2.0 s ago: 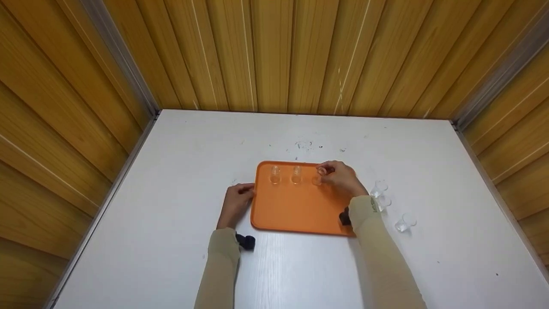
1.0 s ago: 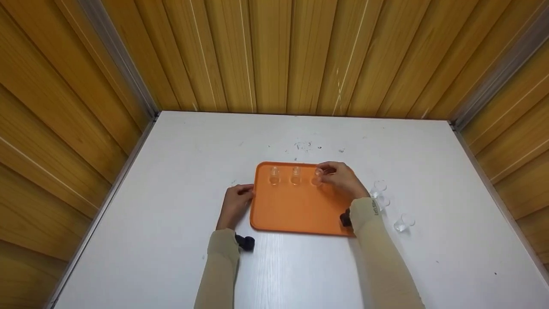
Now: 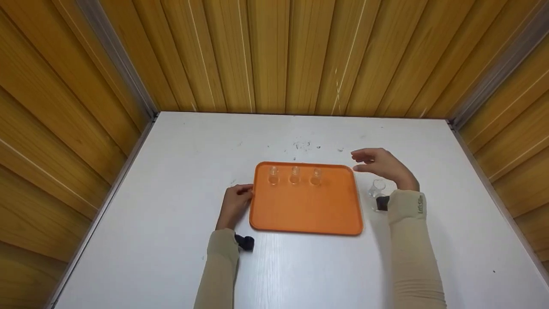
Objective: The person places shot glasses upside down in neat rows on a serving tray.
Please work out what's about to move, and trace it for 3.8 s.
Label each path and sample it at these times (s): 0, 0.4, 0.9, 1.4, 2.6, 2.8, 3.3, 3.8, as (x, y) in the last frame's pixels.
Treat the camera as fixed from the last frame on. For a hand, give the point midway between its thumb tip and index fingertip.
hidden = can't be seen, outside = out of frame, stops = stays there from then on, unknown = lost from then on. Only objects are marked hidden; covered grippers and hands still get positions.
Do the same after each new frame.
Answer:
clear shot glass: (377, 188) (377, 188) (377, 188) (377, 188) (376, 188) (375, 188) (376, 184) (379, 176)
right hand: (358, 166) (376, 167) (385, 174) (388, 183) (380, 193) (380, 194) (379, 189) (381, 182)

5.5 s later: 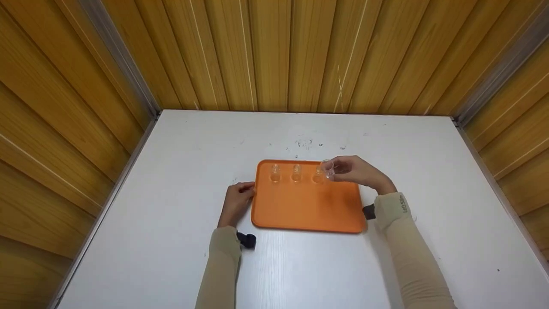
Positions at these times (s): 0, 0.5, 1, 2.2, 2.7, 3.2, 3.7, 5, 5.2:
clear shot glass: (327, 169) (301, 181) (285, 187) (278, 191) (275, 193) stops
right hand: (331, 178) (307, 187) (291, 193) (282, 190) (278, 194) (275, 193) (276, 195) (343, 180) (361, 181)

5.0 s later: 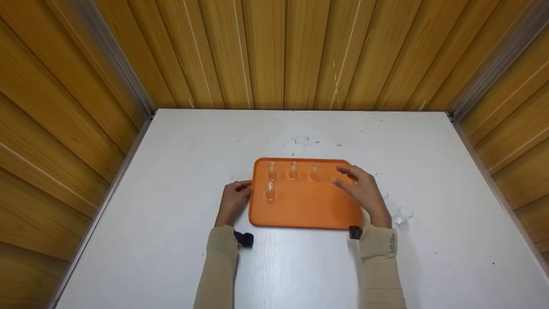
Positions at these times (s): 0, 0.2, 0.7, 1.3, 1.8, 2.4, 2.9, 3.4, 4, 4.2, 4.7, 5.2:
clear shot glass: (402, 216) (402, 216) (402, 216) (402, 216) (403, 214) (402, 214) (400, 212) (397, 204) (371, 190) (357, 191) (328, 190) (307, 188)
right hand: (339, 177) (358, 178) (388, 187) (404, 203) (404, 215) (403, 221) (401, 218) (396, 210) (371, 198) (356, 198) (330, 194) (311, 192)

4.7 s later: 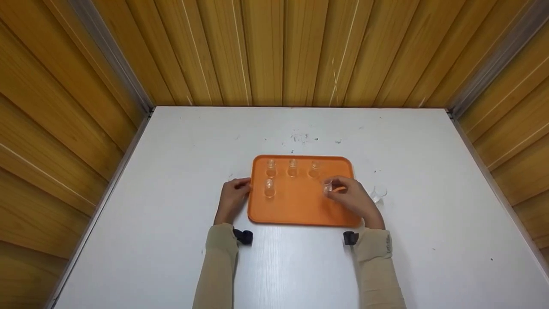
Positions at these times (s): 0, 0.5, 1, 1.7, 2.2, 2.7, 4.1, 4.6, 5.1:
clear shot glass: (327, 187) (306, 185) (299, 184) (296, 183) (296, 185) stops
right hand: (329, 191) (310, 189) (304, 189) (303, 186) (302, 184) (298, 184) (303, 181) (334, 173) (370, 174)

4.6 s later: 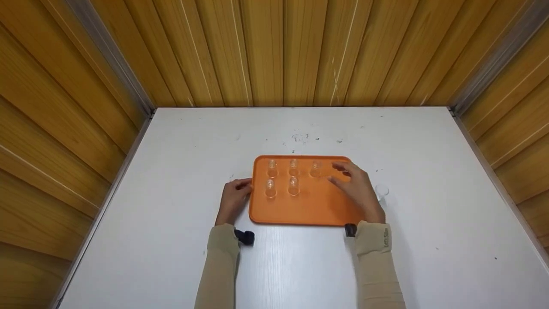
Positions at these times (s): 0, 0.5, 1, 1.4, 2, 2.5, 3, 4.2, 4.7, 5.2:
clear shot glass: (382, 192) (382, 192) (382, 192) (382, 192) (380, 193) (379, 192) (377, 188) (341, 182) (327, 181) (321, 182)
right hand: (335, 173) (372, 173) (387, 183) (386, 191) (382, 197) (381, 200) (377, 194) (341, 185) (332, 185) (329, 185)

